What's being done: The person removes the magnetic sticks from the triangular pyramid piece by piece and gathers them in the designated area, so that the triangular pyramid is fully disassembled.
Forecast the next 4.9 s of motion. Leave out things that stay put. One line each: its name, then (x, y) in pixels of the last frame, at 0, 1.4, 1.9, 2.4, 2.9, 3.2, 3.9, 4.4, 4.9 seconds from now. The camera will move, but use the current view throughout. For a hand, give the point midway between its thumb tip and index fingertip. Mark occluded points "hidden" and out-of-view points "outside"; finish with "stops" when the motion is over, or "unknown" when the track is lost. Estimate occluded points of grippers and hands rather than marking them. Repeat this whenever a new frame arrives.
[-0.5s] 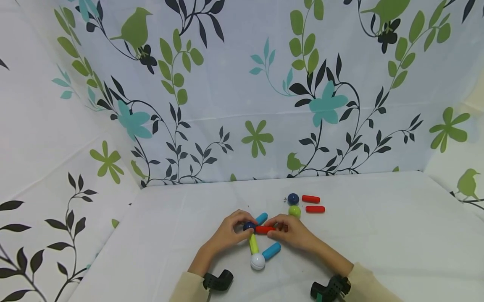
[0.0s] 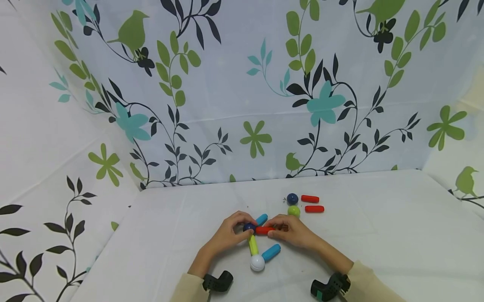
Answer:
red magnetic stick: (265, 231) (282, 234) (295, 231) (306, 226) (314, 221) (317, 221) stops
light blue magnetic stick: (261, 220) (261, 220) (261, 220) (261, 220) (261, 221) (263, 224) (266, 230) (268, 231) (278, 238)
light blue magnetic stick: (271, 252) (271, 252) (271, 252) (271, 252) (264, 255) (261, 259) (258, 265) (258, 267) (262, 275)
dark blue magnetic ball: (249, 228) (248, 228) (248, 228) (247, 228) (248, 228) (248, 228) (251, 230) (253, 232) (261, 237)
yellow-green magnetic stick: (253, 245) (253, 245) (253, 245) (253, 245) (248, 245) (246, 246) (245, 248) (246, 250) (252, 255)
white magnetic ball: (258, 263) (258, 263) (258, 263) (258, 263) (247, 264) (243, 265) (239, 267) (239, 268) (243, 273)
left hand: (251, 228) (248, 226) (250, 226) (250, 227) (251, 225) (251, 226) (254, 229) (255, 229) (263, 235)
right hand: (263, 229) (280, 233) (292, 231) (304, 227) (311, 220) (314, 220) (315, 218) (317, 208) (306, 217)

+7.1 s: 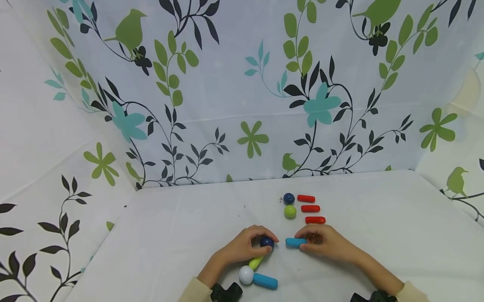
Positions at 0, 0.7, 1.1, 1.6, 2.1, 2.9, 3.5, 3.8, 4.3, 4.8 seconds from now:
light blue magnetic stick: (296, 242) (316, 235) stops
light blue magnetic stick: (265, 281) (266, 281) (274, 277) (277, 268) stops
yellow-green magnetic stick: (256, 261) (256, 261) (261, 259) (262, 253) stops
white magnetic ball: (246, 275) (247, 275) (255, 276) (259, 272) stops
left hand: (271, 244) (271, 244) (271, 239) (267, 233) (264, 235) (263, 248) (263, 248) (264, 248) (265, 256) (265, 255)
right hand: (293, 241) (313, 234) (316, 233) (317, 231) (317, 229) (300, 243) (282, 257) (274, 263) (271, 265) (275, 268)

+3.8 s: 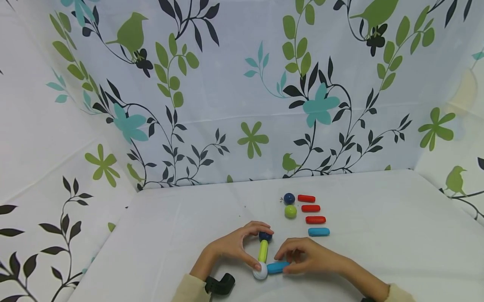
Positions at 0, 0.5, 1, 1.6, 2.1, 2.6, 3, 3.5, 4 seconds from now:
light blue magnetic stick: (278, 268) (279, 267) (281, 269) (290, 262) (304, 253) (315, 247) (321, 248) stops
yellow-green magnetic stick: (263, 252) (264, 251) (264, 251) (264, 251) (264, 249) (264, 246) (263, 244) (262, 243) (261, 239)
white magnetic ball: (260, 271) (261, 271) (261, 270) (262, 271) (261, 268) (260, 265) (260, 261) (258, 261) (251, 254)
right hand: (275, 263) (271, 265) (275, 267) (283, 259) (298, 253) (308, 246) (314, 247) stops

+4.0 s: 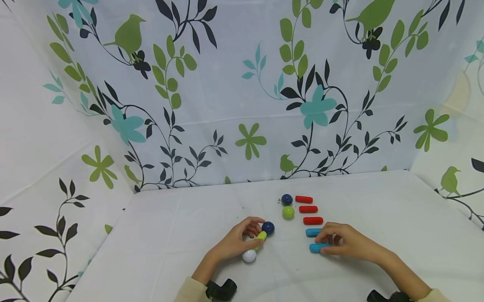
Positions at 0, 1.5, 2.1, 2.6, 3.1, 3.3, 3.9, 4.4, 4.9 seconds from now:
dark blue magnetic ball: (268, 228) (295, 246) (298, 248) (297, 252) (299, 251) (297, 244) (292, 229) stops
yellow-green magnetic stick: (259, 240) (278, 250) (280, 252) (278, 253) (275, 249) stops
left hand: (260, 230) (282, 247) (285, 250) (286, 252) (283, 248) (280, 242) stops
right hand: (313, 245) (302, 242) (293, 250) (291, 253) (291, 251) (290, 245) (286, 230) stops

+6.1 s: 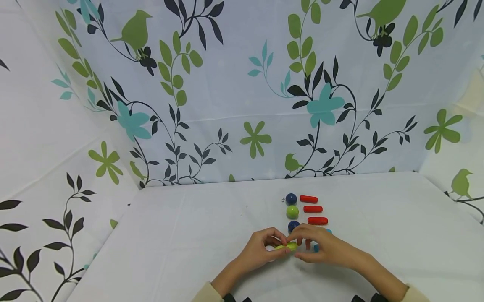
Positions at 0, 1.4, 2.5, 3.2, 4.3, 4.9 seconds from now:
yellow-green magnetic stick: (286, 247) (300, 244) (315, 252) (330, 265) stops
white magnetic ball: hidden (281, 246) (281, 246) (281, 245) (287, 242) (298, 246)
left hand: (284, 246) (286, 246) (287, 246) (286, 246) (288, 241) (296, 243)
right hand: (286, 247) (295, 245) (311, 252) (327, 263) stops

